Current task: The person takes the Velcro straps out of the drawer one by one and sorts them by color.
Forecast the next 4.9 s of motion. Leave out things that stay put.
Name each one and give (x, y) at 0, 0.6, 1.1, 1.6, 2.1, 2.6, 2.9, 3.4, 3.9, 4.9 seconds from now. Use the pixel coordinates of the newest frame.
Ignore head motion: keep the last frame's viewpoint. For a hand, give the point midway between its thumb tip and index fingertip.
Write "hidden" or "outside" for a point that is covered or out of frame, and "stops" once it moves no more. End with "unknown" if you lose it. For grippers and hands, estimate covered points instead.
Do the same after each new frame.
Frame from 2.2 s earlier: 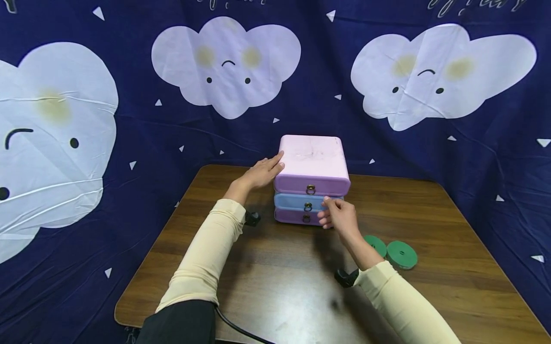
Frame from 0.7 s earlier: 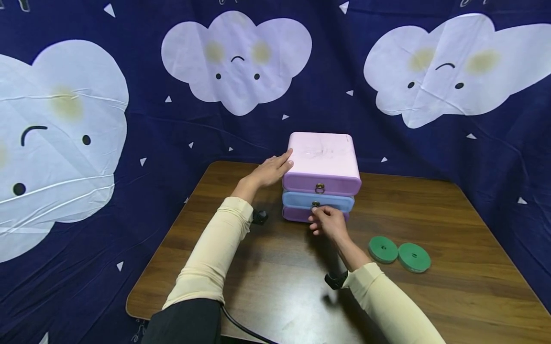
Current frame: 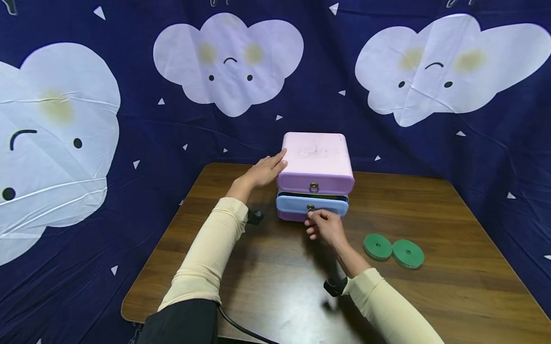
light blue plastic drawer: (312, 204) (312, 213) (311, 220) (311, 224) stops
right hand: (310, 215) (310, 228) (309, 239) (313, 245) (314, 249) (327, 231) (330, 212) (329, 205) (325, 210) (325, 217)

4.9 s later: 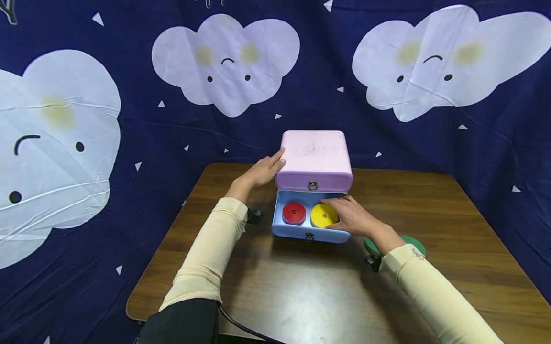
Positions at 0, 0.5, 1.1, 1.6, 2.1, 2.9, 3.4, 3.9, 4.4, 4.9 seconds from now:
yellow Velcro strap roll: (324, 216) (325, 216) (325, 218) (325, 217) (330, 215) (361, 223) (378, 256) (381, 276) (381, 278) (368, 285)
right hand: (324, 215) (325, 216) (324, 219) (324, 218) (329, 215) (361, 220) (378, 251) (379, 270) (380, 273) (375, 256)

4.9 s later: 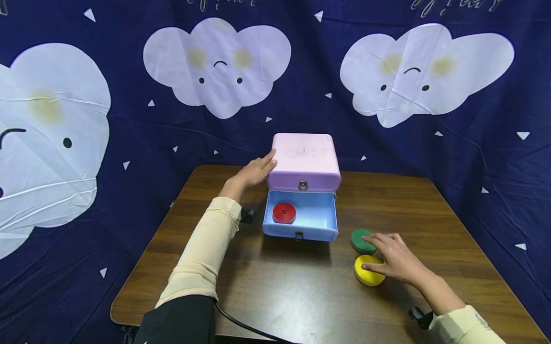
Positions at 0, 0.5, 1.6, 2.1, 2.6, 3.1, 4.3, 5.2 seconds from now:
red Velcro strap roll: (284, 213) (284, 213) (284, 213) (283, 213) (283, 214) (283, 214) (291, 207) (336, 214)
right hand: (362, 253) (324, 214) (289, 210) (286, 213) (285, 215) (284, 214) (292, 208) (339, 217)

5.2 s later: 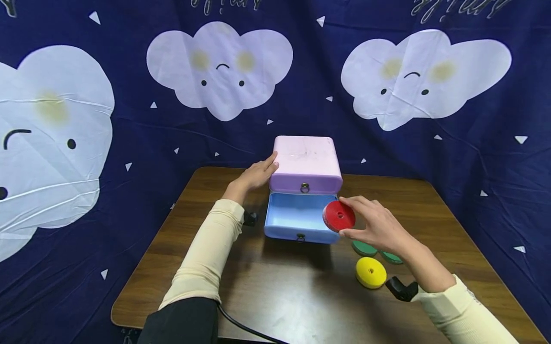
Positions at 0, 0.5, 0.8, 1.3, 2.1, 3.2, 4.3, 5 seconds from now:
red Velcro strap roll: (339, 216) (363, 252) (370, 273) (375, 296) (375, 303) stops
right hand: (342, 219) (365, 253) (372, 275) (377, 299) (376, 305) (343, 251) (298, 246) (303, 236)

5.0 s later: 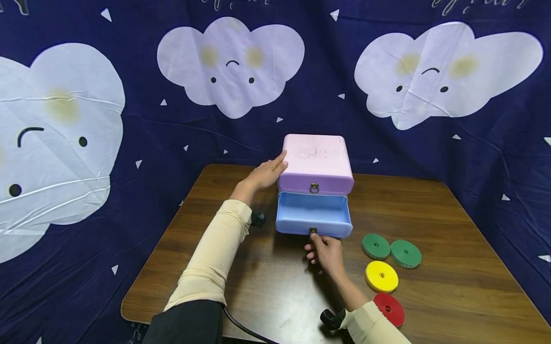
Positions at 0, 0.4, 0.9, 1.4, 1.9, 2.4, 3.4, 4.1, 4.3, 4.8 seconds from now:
light blue plastic drawer: (314, 220) (313, 213) (313, 207) (312, 202) stops
right hand: (312, 238) (311, 228) (311, 219) (309, 213) (309, 211) (312, 212) (319, 222) (309, 222) stops

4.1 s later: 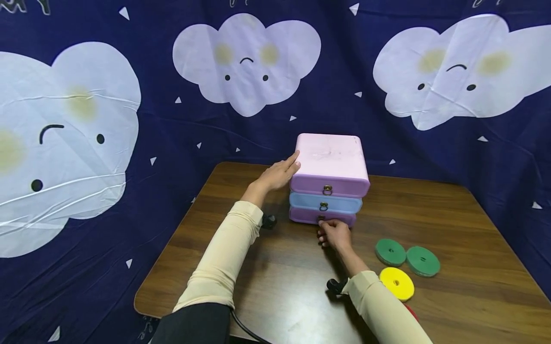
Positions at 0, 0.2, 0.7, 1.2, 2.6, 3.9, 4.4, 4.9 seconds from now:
purple plastic drawer: (320, 217) (320, 217) (321, 218) (322, 218) (321, 235) (323, 250) stops
right hand: (321, 224) (321, 223) (320, 223) (321, 224) (319, 250) (321, 277) (328, 270) (343, 236)

